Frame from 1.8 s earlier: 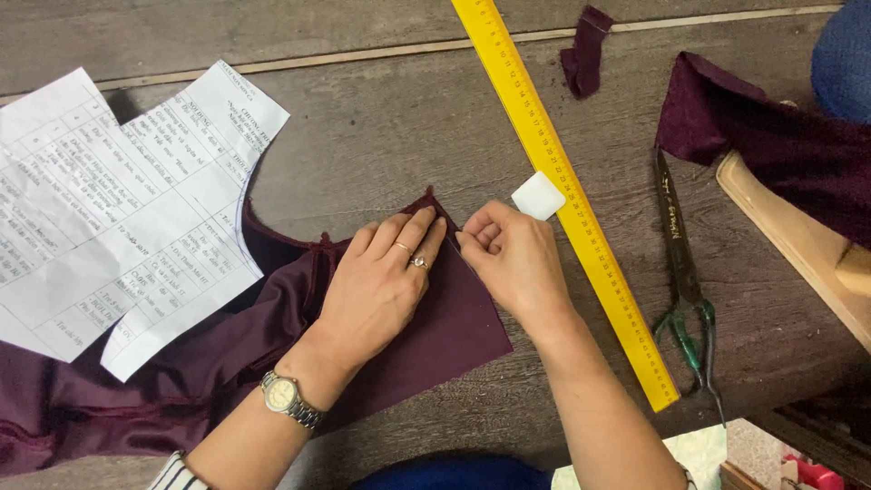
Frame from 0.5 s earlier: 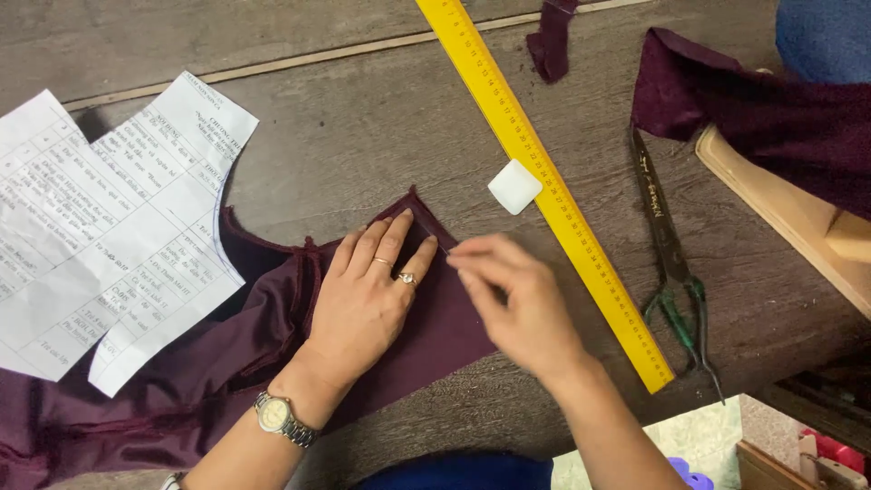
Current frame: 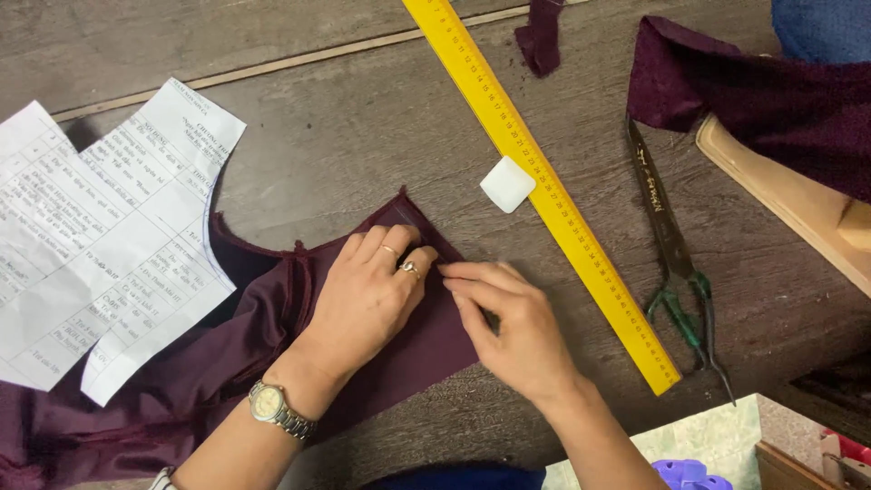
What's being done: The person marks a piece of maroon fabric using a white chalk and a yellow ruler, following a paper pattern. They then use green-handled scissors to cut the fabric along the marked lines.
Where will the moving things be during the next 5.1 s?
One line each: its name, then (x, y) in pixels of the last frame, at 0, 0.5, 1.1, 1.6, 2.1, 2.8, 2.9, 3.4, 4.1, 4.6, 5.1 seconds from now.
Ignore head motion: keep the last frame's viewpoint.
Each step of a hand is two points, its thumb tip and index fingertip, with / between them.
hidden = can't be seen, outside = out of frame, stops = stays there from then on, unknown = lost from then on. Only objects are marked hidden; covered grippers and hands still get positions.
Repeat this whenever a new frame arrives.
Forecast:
white paper pattern: (103, 240) (103, 240) (103, 240) (103, 240) (103, 240) outside outside (293, 336) stops
left hand: (418, 270)/(423, 260) (417, 272)/(420, 263) (426, 288)/(423, 219) (451, 312)/(451, 239) (371, 265)/(344, 191) outside outside (206, 352)/(203, 349) (217, 360)/(210, 360) (219, 360)/(218, 350) (221, 358)/(216, 351)
right hand: (455, 295)/(437, 282) (464, 256)/(443, 251) (413, 324)/(427, 251) (503, 278)/(496, 229) (499, 277)/(481, 246) (520, 281)/(502, 267) (530, 278)/(510, 259) (502, 275)/(484, 257) (463, 271)/(441, 261) (468, 268)/(429, 269) (471, 269)/(429, 275)

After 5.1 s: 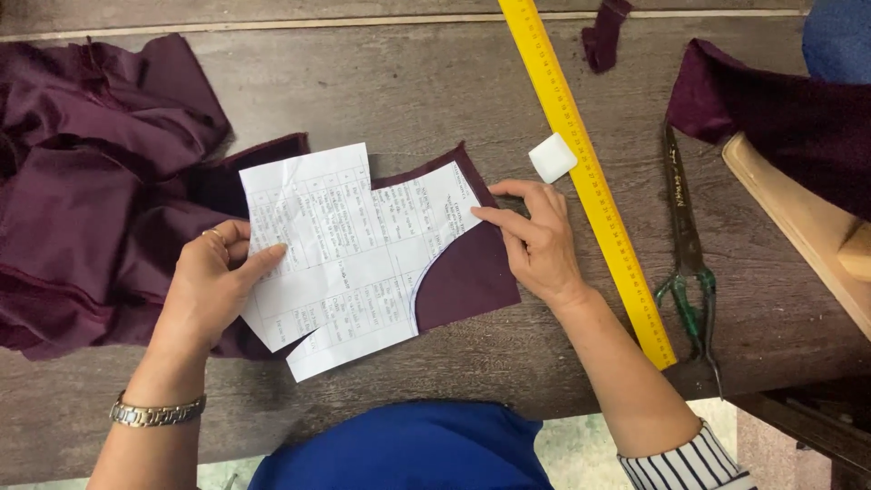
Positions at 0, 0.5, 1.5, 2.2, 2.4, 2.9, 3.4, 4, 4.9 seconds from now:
left hand: (282, 249)/(277, 244) (285, 248)/(276, 238) (399, 311)/(405, 292) (403, 322)/(409, 292) (402, 322)/(409, 291) (403, 317)/(413, 288) (405, 321)/(415, 283) (408, 319)/(416, 278) (372, 309)/(385, 279)
right hand: (510, 215)/(474, 211) (509, 214)/(473, 214) (504, 213)/(471, 215) (504, 213)/(468, 214) (516, 203)/(481, 200) (449, 267)/(432, 238) (463, 264)/(445, 236) (458, 262)/(446, 236) (403, 316)/(443, 233)

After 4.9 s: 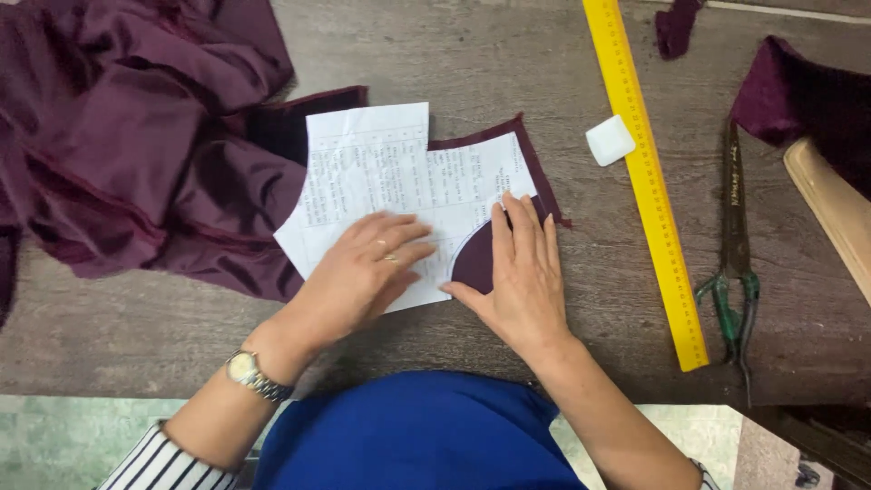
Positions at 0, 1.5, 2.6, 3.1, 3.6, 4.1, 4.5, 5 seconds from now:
left hand: (415, 276)/(432, 247) (365, 316)/(372, 303) (375, 325)/(375, 310) (440, 272)/(485, 213) (438, 282)/(504, 191) (442, 286)/(514, 196) (438, 283)/(515, 195) (449, 276)/(512, 196)

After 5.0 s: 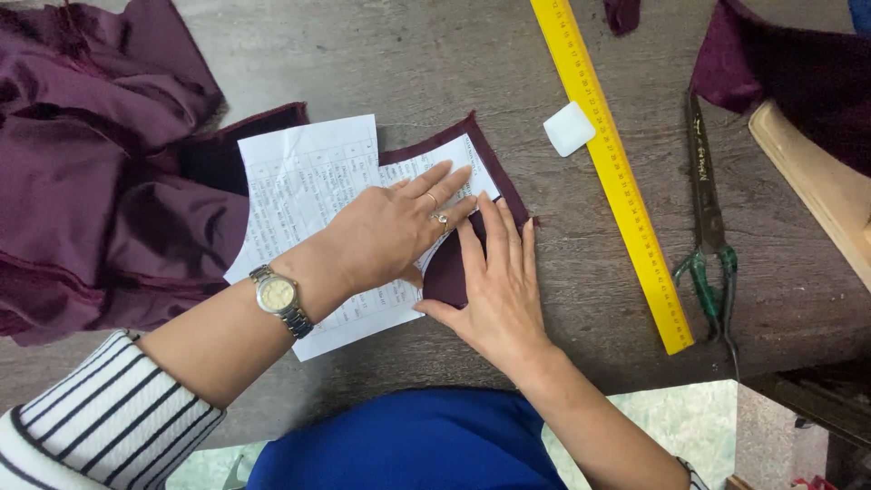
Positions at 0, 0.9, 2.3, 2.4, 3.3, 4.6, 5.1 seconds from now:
white square tailor's chalk: (569, 129) (567, 129) (534, 211) (524, 211) (507, 205) (494, 211) (483, 222)
left hand: (422, 288)/(475, 198) (408, 290)/(475, 199) (413, 282)/(477, 192) (413, 282)/(477, 192) (404, 282)/(472, 194) stops
right hand: (417, 306)/(459, 215) (566, 146)/(596, 112) (540, 202)/(537, 221) (531, 201)/(524, 220) (514, 199)/(502, 213) (505, 205)/(493, 219) (486, 210)/(475, 226)

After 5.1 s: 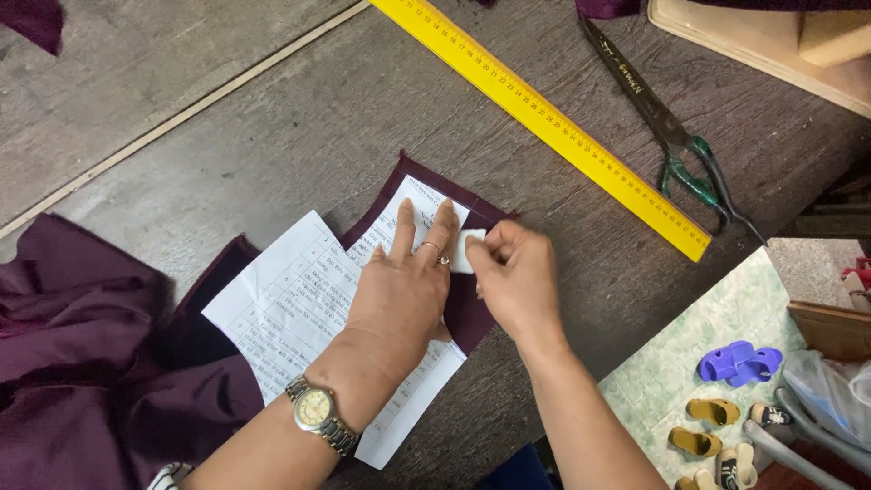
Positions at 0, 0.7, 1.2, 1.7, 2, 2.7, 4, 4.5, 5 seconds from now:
white square tailor's chalk: (472, 252) (471, 255) (492, 231) (481, 228) (478, 228) (463, 270) (460, 300) (466, 295) (459, 307)
left hand: (433, 343)/(438, 241) (435, 344)/(436, 241) (437, 343)/(446, 229) (438, 339)/(438, 241) (444, 342)/(440, 264) stops
right hand: (470, 243)/(468, 263) (476, 248)/(471, 269) (504, 226)/(493, 244) (490, 220)/(485, 241) (489, 222)/(483, 240) (469, 263)/(466, 285) (460, 298)/(467, 316) (473, 304)/(474, 308) (467, 310)/(467, 314)

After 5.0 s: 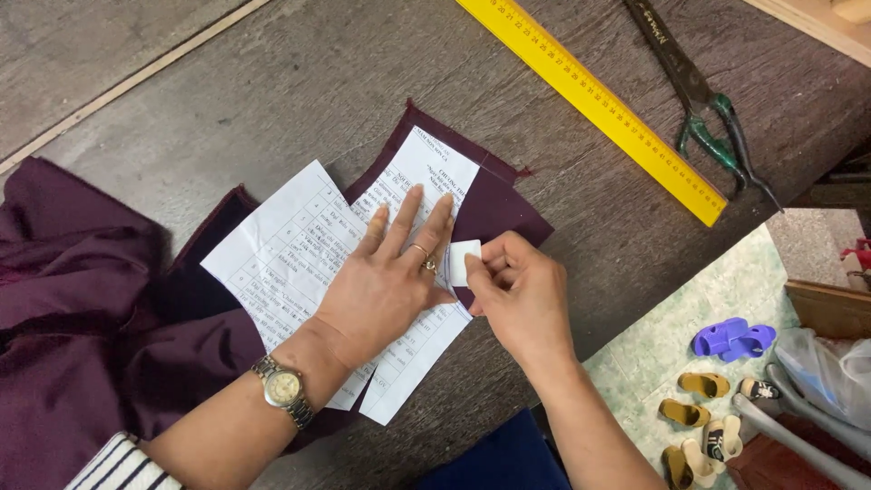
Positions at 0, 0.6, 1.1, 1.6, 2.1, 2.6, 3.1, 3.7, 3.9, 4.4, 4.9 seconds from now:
white square tailor's chalk: (467, 264) (470, 281) (465, 280) (469, 291) (467, 296) (474, 301) (471, 304) (480, 313) (477, 311) (486, 322) (481, 317)
left hand: (453, 300)/(446, 225) (449, 302)/(443, 227) (450, 304)/(443, 227) (447, 305)/(443, 227) (448, 308)/(444, 228) (449, 308)/(445, 225) (447, 307)/(445, 227) (450, 311)/(444, 225) (454, 313)/(445, 227) (458, 316)/(447, 219) (458, 319)/(447, 218)
right hand: (474, 267)/(474, 272) (479, 291)/(479, 293) (473, 288)/(473, 293) (479, 296)/(478, 300) (478, 302)/(479, 307) (488, 303)/(488, 314) (484, 302)/(485, 316) (493, 315)/(496, 329) (490, 313)/(493, 326) (499, 327)/(517, 341) (490, 322)/(504, 335)

